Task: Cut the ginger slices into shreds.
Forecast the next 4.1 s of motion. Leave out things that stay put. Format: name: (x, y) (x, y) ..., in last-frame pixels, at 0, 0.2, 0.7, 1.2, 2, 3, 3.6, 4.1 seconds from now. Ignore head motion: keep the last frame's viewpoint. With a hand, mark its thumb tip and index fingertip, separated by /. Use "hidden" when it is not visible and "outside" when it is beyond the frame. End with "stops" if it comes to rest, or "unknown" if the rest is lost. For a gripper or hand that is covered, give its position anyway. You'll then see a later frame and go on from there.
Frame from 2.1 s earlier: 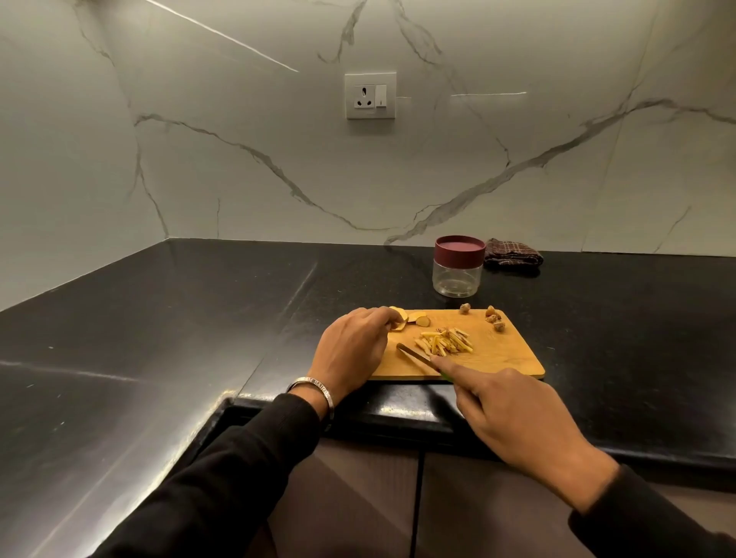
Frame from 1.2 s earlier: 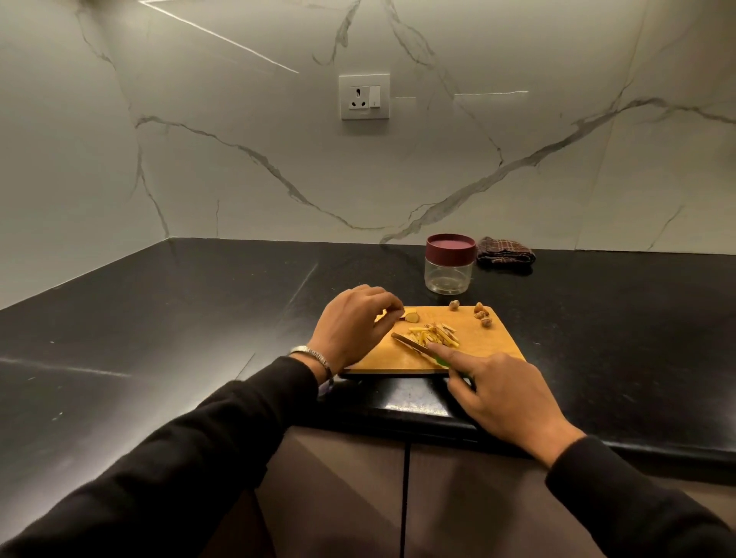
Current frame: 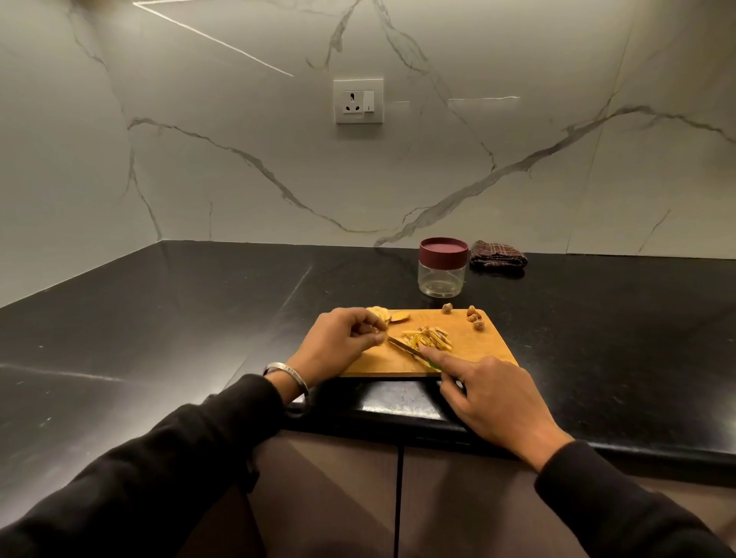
small knife with green handle: (412, 351) (410, 350) (408, 350) (411, 348) (402, 358) (397, 356) (400, 369) (404, 368)
small ginger slice: (381, 336) (379, 352) (383, 351) (384, 354) (388, 353) stops
left hand: (382, 337)/(386, 329) (382, 352)/(384, 345) (382, 353)/(388, 340) (386, 352)/(387, 347) (390, 352)/(389, 353) (388, 354)/(386, 352) (387, 352)/(387, 349) (387, 350)/(406, 337)
right hand: (439, 364)/(420, 330) (439, 365)/(420, 331) (434, 367)/(418, 327) (428, 369)/(418, 328) (410, 377)/(404, 330) (401, 371)/(396, 325) (433, 409)/(415, 350) (441, 407)/(416, 350)

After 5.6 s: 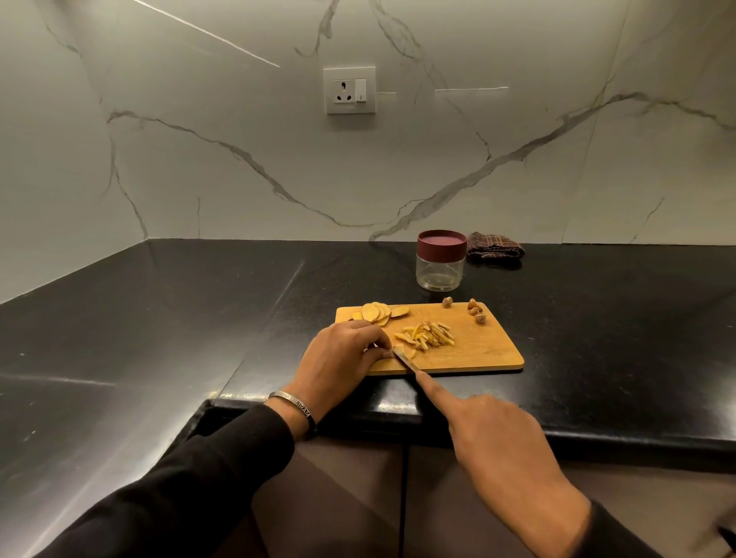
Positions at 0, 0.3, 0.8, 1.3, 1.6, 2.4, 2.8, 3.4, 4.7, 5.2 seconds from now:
small knife with green handle: (408, 364) (410, 364) (413, 351) (400, 355) (399, 357) (405, 369) (420, 358) (399, 358) (389, 362) (371, 368)
small ginger slice: (390, 353) (391, 354) (389, 354) (391, 353) (390, 354) (388, 355) (387, 356) hidden (369, 359) (370, 359)
left hand: (389, 350)/(390, 344) (389, 349)/(407, 337) (388, 348)/(392, 346) (386, 347)/(392, 346) (386, 346)/(390, 344) (388, 347)/(403, 339) (386, 347)/(387, 343) (387, 346)/(390, 344) (369, 326)/(377, 319) (335, 320)/(357, 317)
right hand: (458, 399)/(424, 341) (457, 399)/(423, 341) (433, 385)/(425, 329) (411, 380)/(403, 328) (410, 375)/(401, 328) (458, 409)/(426, 352) (445, 390)/(432, 335) (411, 376)/(404, 330) (419, 394)/(409, 338) (404, 402)/(390, 347)

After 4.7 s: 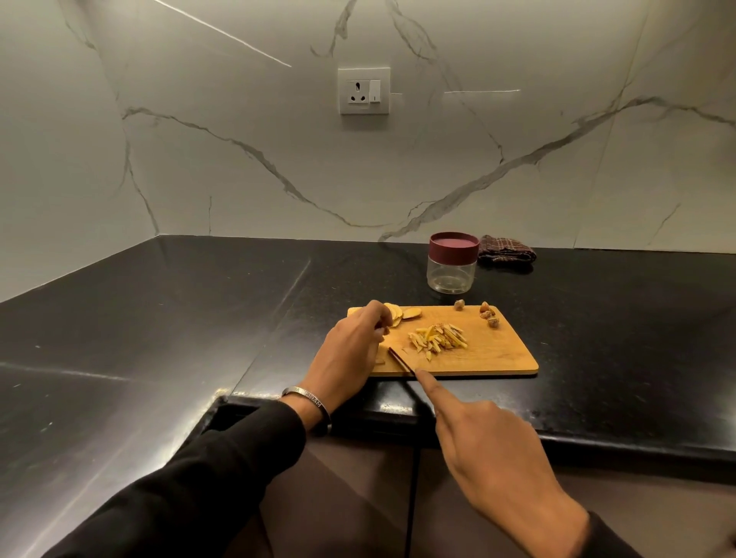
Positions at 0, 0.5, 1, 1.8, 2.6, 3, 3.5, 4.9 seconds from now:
small knife with green handle: (404, 364) (386, 369) (410, 358) (427, 345) stops
left hand: (382, 327)/(390, 320) (347, 320)/(370, 318) (357, 314)/(368, 311) (390, 319)/(385, 294) (377, 306)/(377, 295) (370, 298)/(360, 283) (369, 297)/(362, 284) (380, 304)/(381, 307)
right hand: (434, 397)/(424, 340) (419, 404)/(405, 348) (442, 378)/(426, 331) (456, 367)/(443, 324) stops

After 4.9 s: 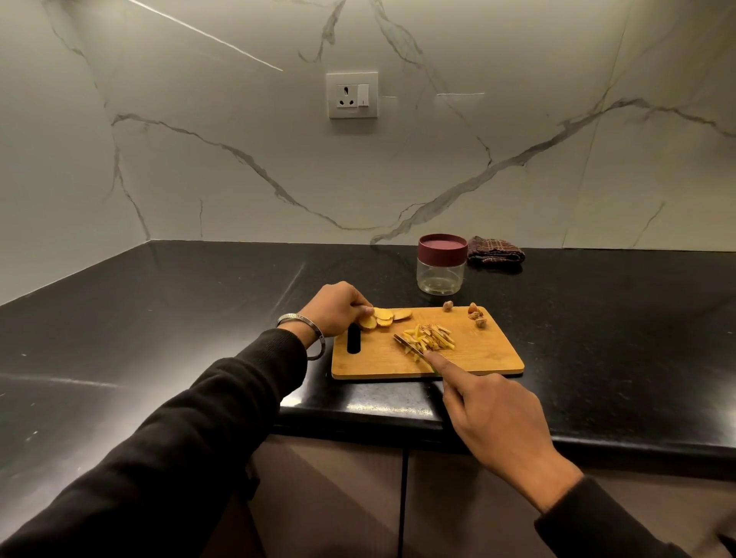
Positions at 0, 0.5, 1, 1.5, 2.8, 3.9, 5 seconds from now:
small knife with green handle: (413, 347) (414, 347) (413, 351) (413, 367) (400, 353) (400, 368) (392, 351)
large ginger slice: (365, 313) (375, 330) (388, 351) (377, 351) (388, 356) stops
left hand: (369, 307)/(370, 310) (375, 305)/(376, 306) (389, 352)/(403, 342) (385, 348)/(384, 346) (388, 350)/(393, 344) (388, 353)/(390, 347) (385, 353)/(388, 349)
right hand: (442, 368)/(431, 324) (443, 367)/(429, 324) (436, 369)/(422, 321) (454, 401)/(429, 358) (410, 368)/(400, 324) (430, 409)/(411, 351) (407, 375)/(401, 328)

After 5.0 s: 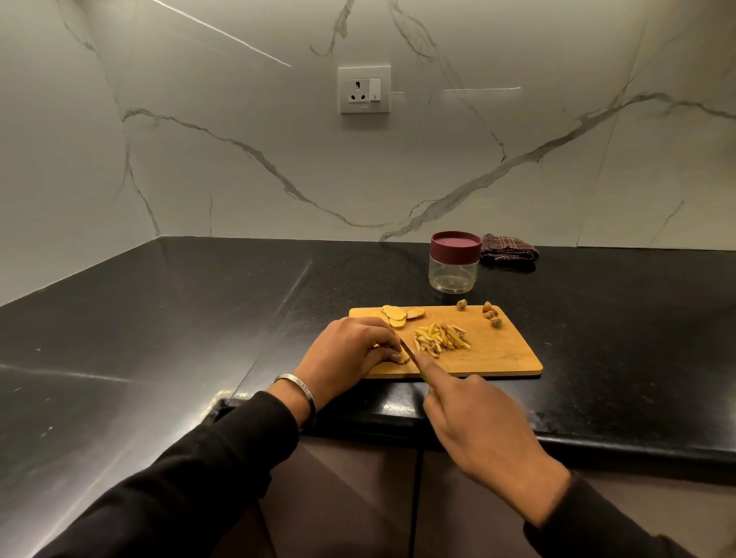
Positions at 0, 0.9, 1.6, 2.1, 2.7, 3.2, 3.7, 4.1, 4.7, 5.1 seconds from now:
small knife with green handle: (408, 350) (405, 350) (406, 359) (417, 370) (417, 358) (404, 354) (402, 356) (413, 371) (421, 368) (413, 358)
right hand: (424, 375)/(417, 327) (415, 372)/(408, 325) (421, 395)/(413, 340) (461, 408)/(431, 350) (435, 392)/(431, 336) (414, 376)/(408, 326) (413, 385)/(406, 335) (443, 402)/(420, 347) (452, 398)/(437, 341) (424, 382)/(418, 332)

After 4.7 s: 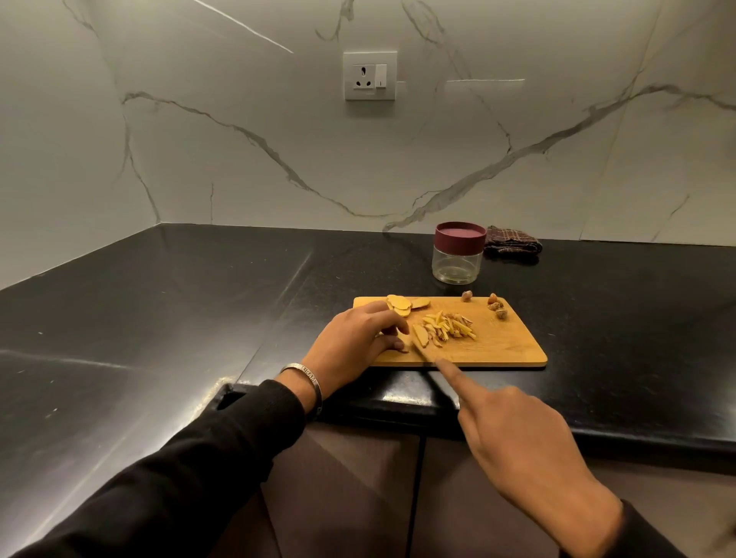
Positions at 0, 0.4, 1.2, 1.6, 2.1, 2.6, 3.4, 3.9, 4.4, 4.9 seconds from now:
small knife with green handle: (427, 356) (419, 345) (406, 350) (413, 358) (427, 351) (406, 346) (406, 359) (413, 358) (430, 347) (409, 349)
left hand: (402, 340)/(409, 329) (398, 341)/(400, 340) (398, 341)/(397, 339) (397, 338)/(398, 336) (396, 339)/(397, 336) (393, 339)/(396, 339) (394, 338)/(394, 337) (395, 338)/(411, 328) (396, 337)/(405, 328) (395, 338)/(392, 328)
right hand: (457, 385)/(443, 329) (430, 370)/(424, 320) (419, 378)/(412, 326) (462, 399)/(426, 340) (452, 391)/(445, 331) (413, 367)/(410, 317) (439, 401)/(419, 343) (460, 403)/(431, 343) (448, 379)/(438, 321) (433, 387)/(425, 331)

